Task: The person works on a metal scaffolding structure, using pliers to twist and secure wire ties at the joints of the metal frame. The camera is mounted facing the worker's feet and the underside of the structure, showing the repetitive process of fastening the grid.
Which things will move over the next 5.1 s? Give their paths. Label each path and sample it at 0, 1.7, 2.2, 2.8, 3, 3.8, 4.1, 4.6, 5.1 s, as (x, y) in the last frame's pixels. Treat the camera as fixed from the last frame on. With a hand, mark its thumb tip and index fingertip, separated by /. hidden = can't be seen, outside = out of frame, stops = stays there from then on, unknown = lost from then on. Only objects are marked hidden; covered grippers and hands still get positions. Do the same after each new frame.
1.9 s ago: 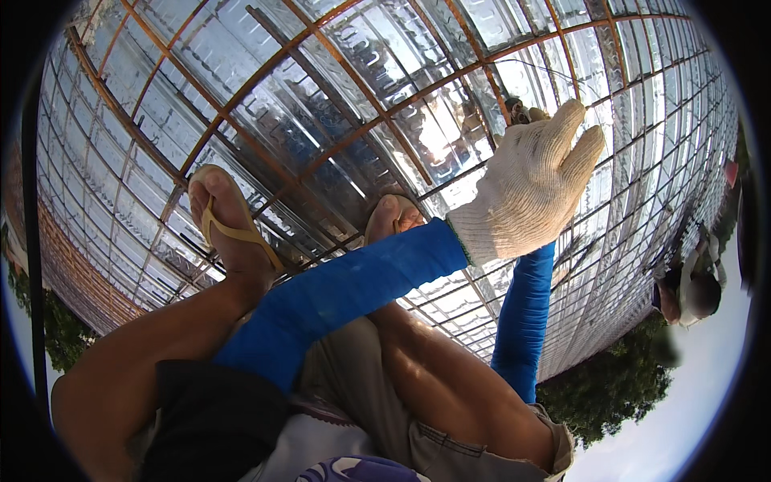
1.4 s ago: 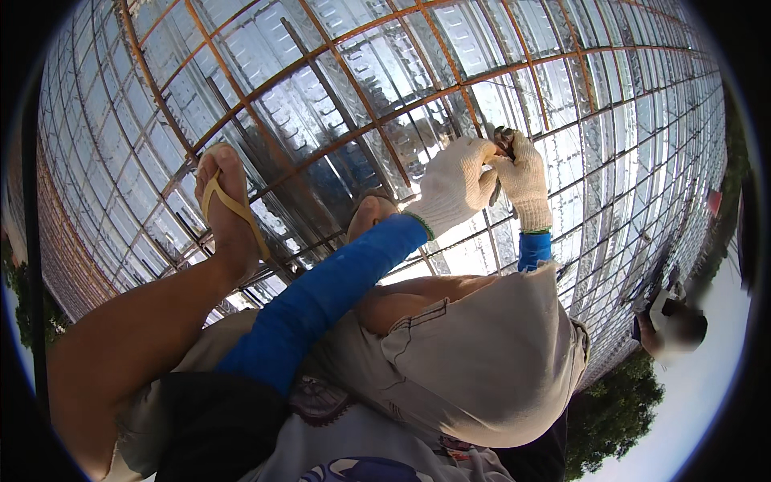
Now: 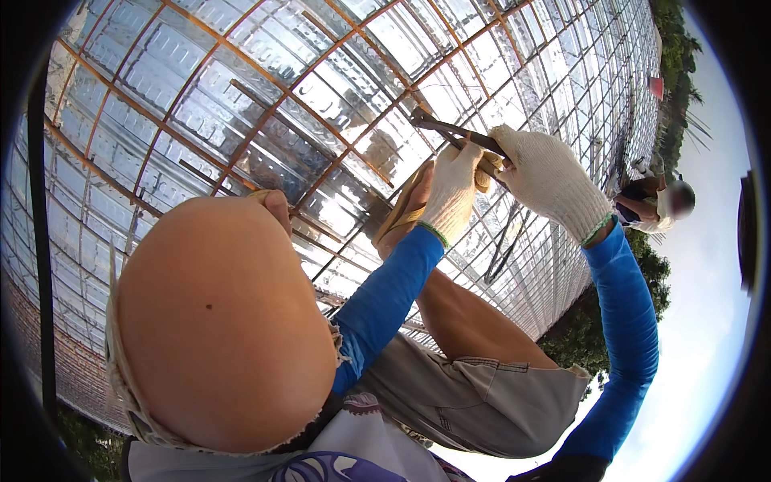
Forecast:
long dark metal pliers: (464, 135) (470, 102) (472, 108) (469, 118) (470, 112) (469, 113) (475, 119) (481, 111) (475, 100)
left hand: (479, 143)/(485, 147) (454, 81)/(484, 101) (443, 121)/(456, 125) (488, 127)/(482, 140) (501, 150)/(495, 156) (488, 123)/(487, 127) (468, 90)/(474, 90) (467, 85)/(474, 92) (465, 79)/(478, 88)
right hand: (497, 165)/(502, 147) (500, 143)/(497, 126) (501, 140)/(498, 127) (496, 151)/(491, 145) (504, 141)/(497, 140) (499, 136)/(498, 144) (504, 142)/(508, 138) (584, 116)/(581, 82) (492, 144)/(491, 127)

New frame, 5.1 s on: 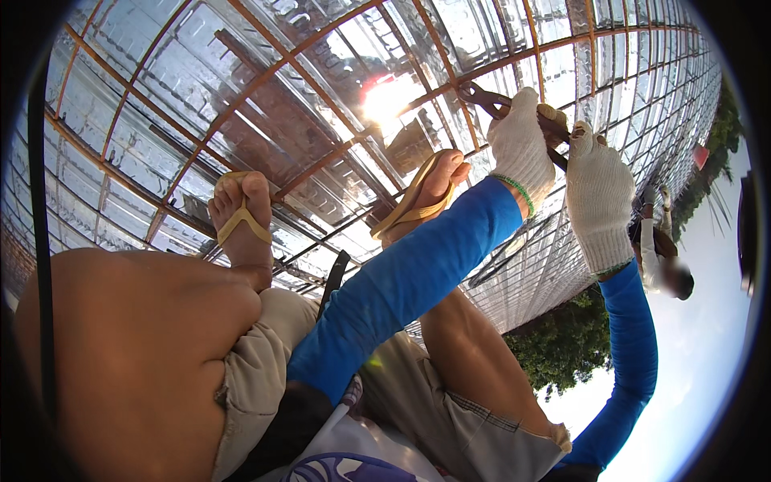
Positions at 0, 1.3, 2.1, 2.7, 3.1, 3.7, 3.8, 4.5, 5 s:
long dark metal pliers: (530, 120) (517, 130) (503, 146) (533, 138) (522, 130) (524, 126) (517, 133) (522, 136) (521, 142)
left hand: (527, 90)/(539, 107) (493, 70)/(497, 92) (490, 89)/(505, 97) (477, 86)/(493, 101) (484, 71)/(508, 96) (490, 76)/(510, 101) (493, 78)/(513, 102) (491, 77)/(513, 96) (494, 68)/(517, 100)
right hand: (532, 182)/(537, 160) (546, 191)/(555, 173) (516, 203)/(527, 197) (555, 222)/(577, 179) (552, 178)/(559, 137) (551, 171)/(560, 176) (542, 181)/(547, 194) (541, 193)/(543, 192) (542, 188)/(541, 173)

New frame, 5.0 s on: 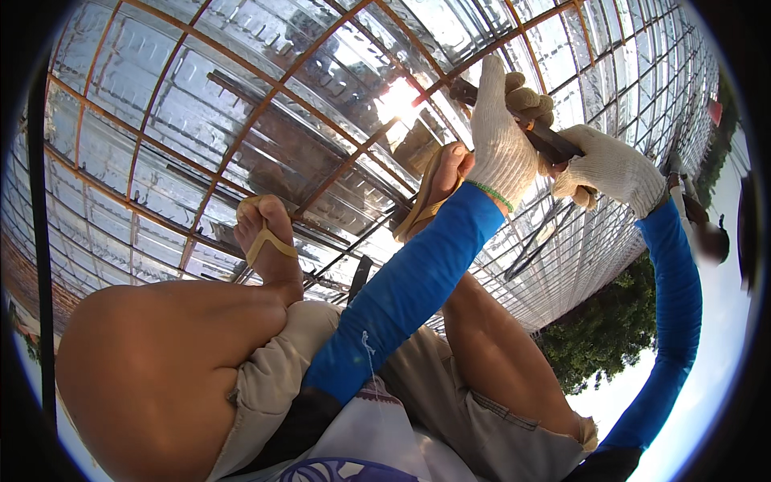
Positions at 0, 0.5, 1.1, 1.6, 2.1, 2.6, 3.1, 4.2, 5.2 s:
long dark metal pliers: (526, 128) (520, 182) (537, 219) (521, 206) (495, 177) (470, 145) (476, 94) hidden (361, 59)
thin tie wire: hidden hidden hidden (564, 284) (585, 245) (517, 162) (570, 105) (524, 57) (518, 53)
left hand: (484, 56)/(514, 84) (508, 118)/(523, 139) (584, 139)/(579, 156) (551, 90)/(546, 127) (514, 87)/(507, 117) (458, 55)/(471, 83) (488, 48)/(490, 52) (469, 11)/outside (492, 27)/(485, 20)
right hand: (556, 173)/(555, 157) (530, 232)/(533, 212) (584, 326)/(604, 273) (573, 296)/(565, 296) (578, 271)/(611, 234) (516, 191)/(534, 157) (578, 118)/(581, 94) (546, 72)/(539, 61) (535, 76)/(531, 62)

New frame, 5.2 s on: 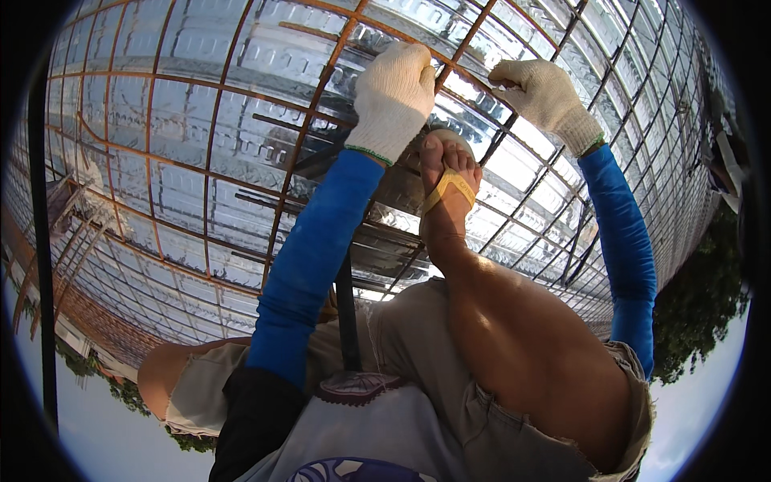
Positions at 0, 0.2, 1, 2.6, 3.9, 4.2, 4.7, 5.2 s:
long dark metal pliers: (320, 160) (320, 160) (320, 160) (320, 160) hidden (423, 128) (422, 147) outside
left hand: (431, 70)/(422, 66) (450, 73)/(441, 68) (445, 76)/(443, 61) (453, 84)/(451, 70) (492, 39)/(487, 31) (409, 119)/(398, 100) (408, 156)/(400, 141) outside
right hand: (499, 92)/(493, 78) (479, 83)/(479, 71) (472, 84)/(471, 76) (466, 84)/(456, 63) (454, 75)/(462, 61) (455, 57)/(458, 76) (470, 59)/(463, 71) (541, 68)/(522, 32)

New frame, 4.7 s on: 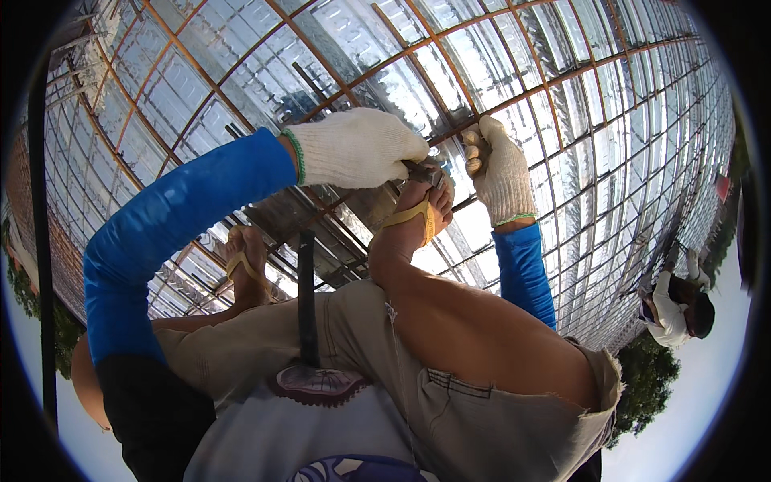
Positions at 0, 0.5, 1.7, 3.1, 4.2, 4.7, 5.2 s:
long dark metal pliers: (417, 170) (531, 75) (509, 151) (520, 143) (534, 140) stops
left hand: (403, 172)/(401, 156) (526, 44)/(526, 59) (519, 166)/(535, 178) (528, 186)/(527, 208) (526, 116)/(542, 137) (530, 111)/(547, 131) (516, 112)/(540, 138)
right hand: (488, 121)/(476, 127) (546, 154)/(544, 122) (552, 199)/(560, 170) (562, 196)/(571, 203) (589, 191)/(585, 153) (570, 210)/(574, 210) (562, 206)/(571, 168)

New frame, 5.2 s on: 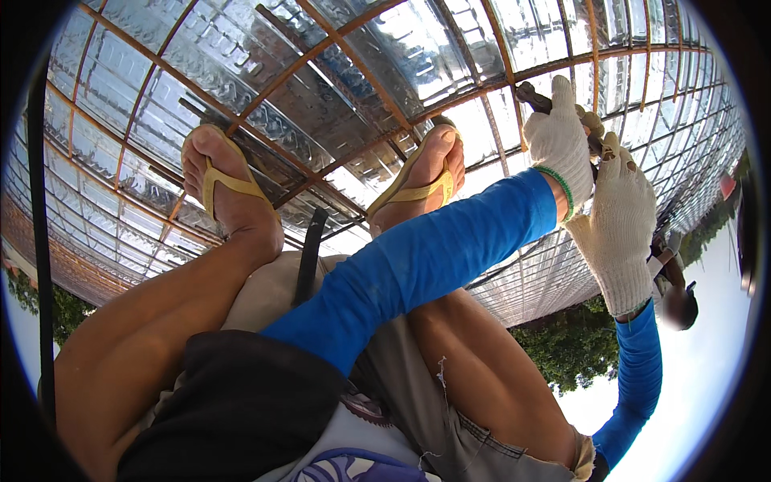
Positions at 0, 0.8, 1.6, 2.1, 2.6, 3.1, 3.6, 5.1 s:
long dark metal pliers: (575, 128) (560, 120) (568, 133) (563, 148) (569, 141) (547, 153) (546, 153) (563, 159)
left hand: (555, 79)/(577, 116) (538, 69)/(558, 92) (553, 78)/(570, 110) (551, 85)/(566, 113) (548, 80)/(564, 110) (559, 103)/(557, 126) (555, 91)/(559, 118) (564, 113)/(567, 126)
right hand: (585, 193)/(604, 158) (581, 172)/(594, 148) (595, 195)/(607, 149) (572, 212)/(570, 205) (587, 184)/(594, 172) (539, 205)/(531, 203) (544, 209)/(562, 174) (572, 192)/(577, 176)

